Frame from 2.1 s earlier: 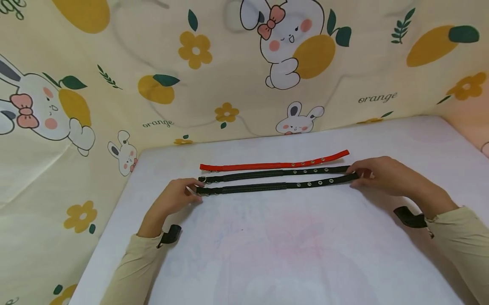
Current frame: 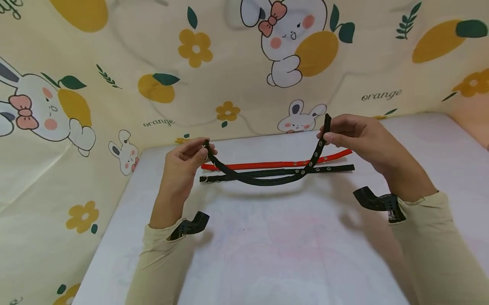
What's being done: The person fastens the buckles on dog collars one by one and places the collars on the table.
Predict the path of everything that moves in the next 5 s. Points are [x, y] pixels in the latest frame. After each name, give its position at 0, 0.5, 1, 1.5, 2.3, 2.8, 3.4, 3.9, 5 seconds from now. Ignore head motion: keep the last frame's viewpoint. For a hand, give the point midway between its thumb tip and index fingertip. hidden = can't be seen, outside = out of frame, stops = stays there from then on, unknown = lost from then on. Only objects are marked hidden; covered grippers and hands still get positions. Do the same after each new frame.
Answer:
black dog collar with metal buckle: [271, 182] [266, 190] [269, 191] [273, 192] [275, 196] [274, 195] [275, 198] [271, 191] [275, 196]
left hand: [215, 145] [217, 142] [227, 146] [239, 151] [251, 157] [256, 161] [262, 165] [249, 156] [266, 172]
right hand: [327, 136] [312, 144] [305, 147] [296, 150] [281, 161] [275, 169] [273, 170] [278, 165] [274, 172]

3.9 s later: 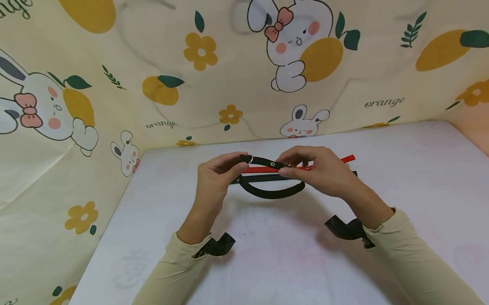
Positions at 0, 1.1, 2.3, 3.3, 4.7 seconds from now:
left hand: [252, 160] [269, 176] [261, 168] [262, 168] [256, 163]

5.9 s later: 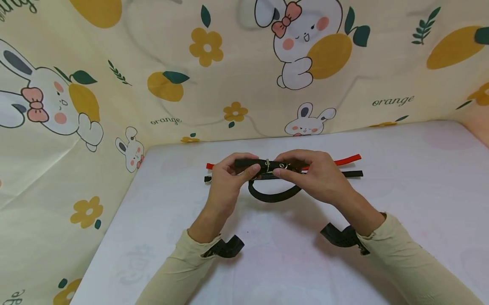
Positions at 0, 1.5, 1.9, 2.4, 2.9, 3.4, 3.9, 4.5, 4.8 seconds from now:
right hand: [278, 168] [284, 160] stops

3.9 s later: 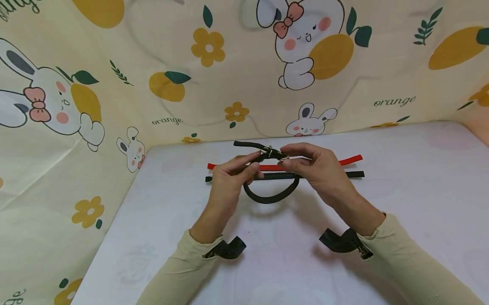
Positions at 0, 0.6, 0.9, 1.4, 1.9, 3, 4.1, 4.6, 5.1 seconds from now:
black dog collar with metal buckle: [270, 200] [272, 200] [273, 199] [271, 191] [271, 188] [269, 188] [267, 186] [267, 186] [267, 182]
left hand: [263, 159] [268, 162] [267, 161] [261, 159] [257, 157] [263, 161] [272, 169] stops
right hand: [285, 156] [283, 158] [284, 159] [287, 157] [290, 155] [285, 159] [282, 169] stops

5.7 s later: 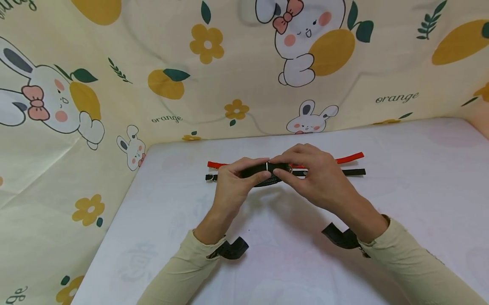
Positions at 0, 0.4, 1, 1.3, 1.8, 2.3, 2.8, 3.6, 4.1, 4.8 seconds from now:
black dog collar with metal buckle: [267, 181] [270, 187] [279, 189] [278, 195] [275, 194] [270, 194] [266, 189] [248, 210] [245, 219] [246, 220]
left hand: [273, 166] [268, 162] [266, 162] [260, 157] [255, 155] [250, 152] [250, 160] [234, 186] [232, 199] [224, 185]
right hand: [278, 169] [281, 165] [285, 162] [291, 157] [295, 152] [291, 164] [290, 160] [268, 190] [264, 200] [297, 172]

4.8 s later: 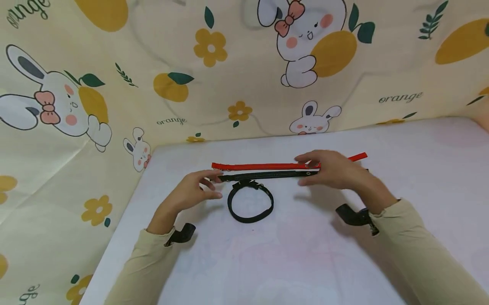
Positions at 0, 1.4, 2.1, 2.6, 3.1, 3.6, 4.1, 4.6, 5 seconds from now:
black dog collar with metal buckle: [287, 174] [289, 175] [285, 175] [284, 175] [285, 173] [287, 180] [288, 189] [291, 194] [292, 196]
left hand: [227, 185] [219, 173] [224, 164] [225, 164] [224, 158] [228, 152] [234, 154] [242, 155] [246, 157]
right hand: [300, 173] [365, 169] [341, 152] [334, 153] [334, 141] [333, 131] [320, 139] [308, 148] [304, 154]

